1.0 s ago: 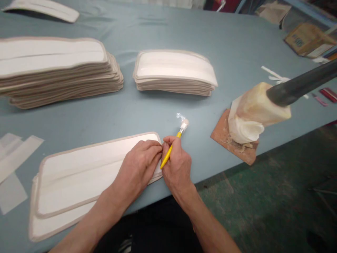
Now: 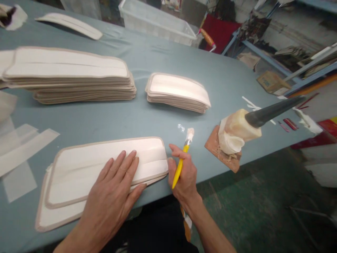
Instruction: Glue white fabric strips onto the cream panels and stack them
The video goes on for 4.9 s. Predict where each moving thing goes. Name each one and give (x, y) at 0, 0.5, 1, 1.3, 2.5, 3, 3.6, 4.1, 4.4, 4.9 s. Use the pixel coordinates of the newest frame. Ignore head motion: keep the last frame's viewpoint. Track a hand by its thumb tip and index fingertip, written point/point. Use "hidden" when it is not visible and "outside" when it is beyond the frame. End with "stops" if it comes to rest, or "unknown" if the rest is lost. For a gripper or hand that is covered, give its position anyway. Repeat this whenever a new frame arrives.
yellow-handled glue brush: (183, 157) (159, 171) (162, 171) (144, 170) (160, 167) (160, 166) (160, 165) (161, 165) (161, 165) (127, 175)
left hand: (141, 186)/(138, 160) (141, 187)/(138, 160) (142, 185)/(139, 160) (133, 186)/(142, 160) (137, 185)/(132, 162) (114, 195)/(95, 166) (142, 185)/(134, 158) (144, 181)/(141, 157) (134, 189)/(121, 158) (118, 186)/(124, 162)
right hand: (170, 160)/(170, 156) (135, 188)/(148, 169) (137, 186)/(148, 168) (119, 193)/(132, 164) (140, 184)/(151, 163) (140, 182)/(151, 164) (148, 177)/(151, 161) (150, 174)/(150, 161) (149, 174)/(151, 160) (105, 194)/(117, 164)

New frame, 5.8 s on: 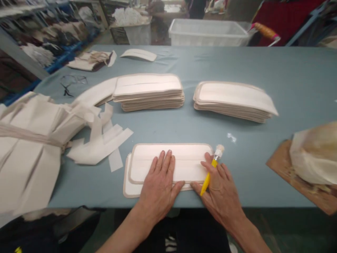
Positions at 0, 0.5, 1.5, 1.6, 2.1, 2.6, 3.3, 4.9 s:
cream panel with beige trim: (171, 162) (171, 162) (171, 162) (171, 162) (171, 162) (174, 161) (167, 164) (209, 91)
left hand: (182, 180)/(175, 157) (154, 181)/(140, 158) (148, 181)/(135, 159) (149, 179)/(136, 158) (155, 181)/(145, 157) (135, 162)/(129, 153) (129, 151)/(126, 151) (200, 101)/(202, 88)

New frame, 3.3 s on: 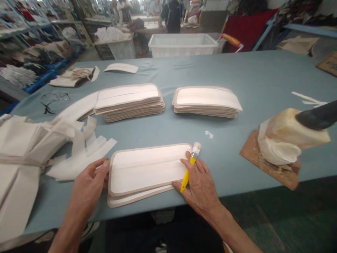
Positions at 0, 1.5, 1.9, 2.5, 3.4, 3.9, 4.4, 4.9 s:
yellow-handled glue brush: (190, 167) hidden hidden (203, 169) (156, 174) (125, 176) (127, 177) (122, 182)
cream panel with beige trim: (150, 169) (180, 97) (210, 99) stops
left hand: (111, 161)/(110, 161) (169, 107)/(169, 97) (185, 100)/(192, 102) (92, 181)/(92, 174) (116, 206)/(117, 198) (118, 202)/(117, 198) (119, 202)/(117, 199) (115, 200)/(116, 199)

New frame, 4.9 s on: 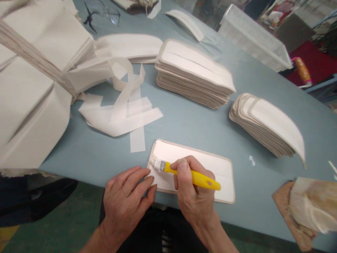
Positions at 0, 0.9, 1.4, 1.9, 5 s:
yellow-handled glue brush: (184, 174) (208, 181) (261, 199) (280, 213) (292, 200)
right hand: (179, 159)/(173, 174) (205, 172)/(197, 181) (259, 193)/(249, 198) (279, 204)/(264, 205) (311, 193)/(278, 192)

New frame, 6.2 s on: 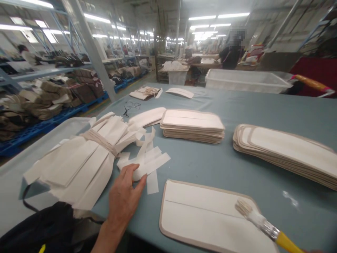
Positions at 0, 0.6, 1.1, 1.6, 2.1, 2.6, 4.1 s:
yellow-handled glue brush: hidden hidden (220, 191) (192, 175) (188, 172) (224, 158) (297, 186)
white fabric strip: (145, 169) (148, 161) (154, 174) (156, 180) (152, 173) (166, 159) (227, 169)
white fabric strip: hidden hidden hidden hidden hidden (134, 171) (150, 154)
left hand: (142, 173)/(138, 165) (143, 164)/(141, 169) (143, 178)/(140, 182) (144, 183)/(143, 188) (141, 175)/(141, 177) (134, 165)/(133, 169) unknown

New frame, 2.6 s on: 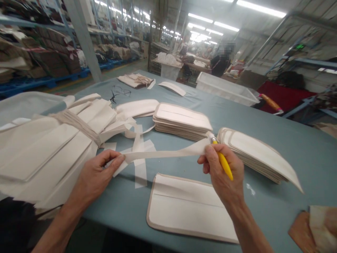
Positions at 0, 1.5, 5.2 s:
yellow-handled glue brush: (220, 155) (273, 181) (277, 235)
white fabric strip: (163, 154) (219, 166) (215, 206)
white fabric strip: (122, 164) (139, 147) (139, 147)
right hand: (205, 145)/(204, 154) (256, 167)/(246, 172) (258, 224)/(256, 230)

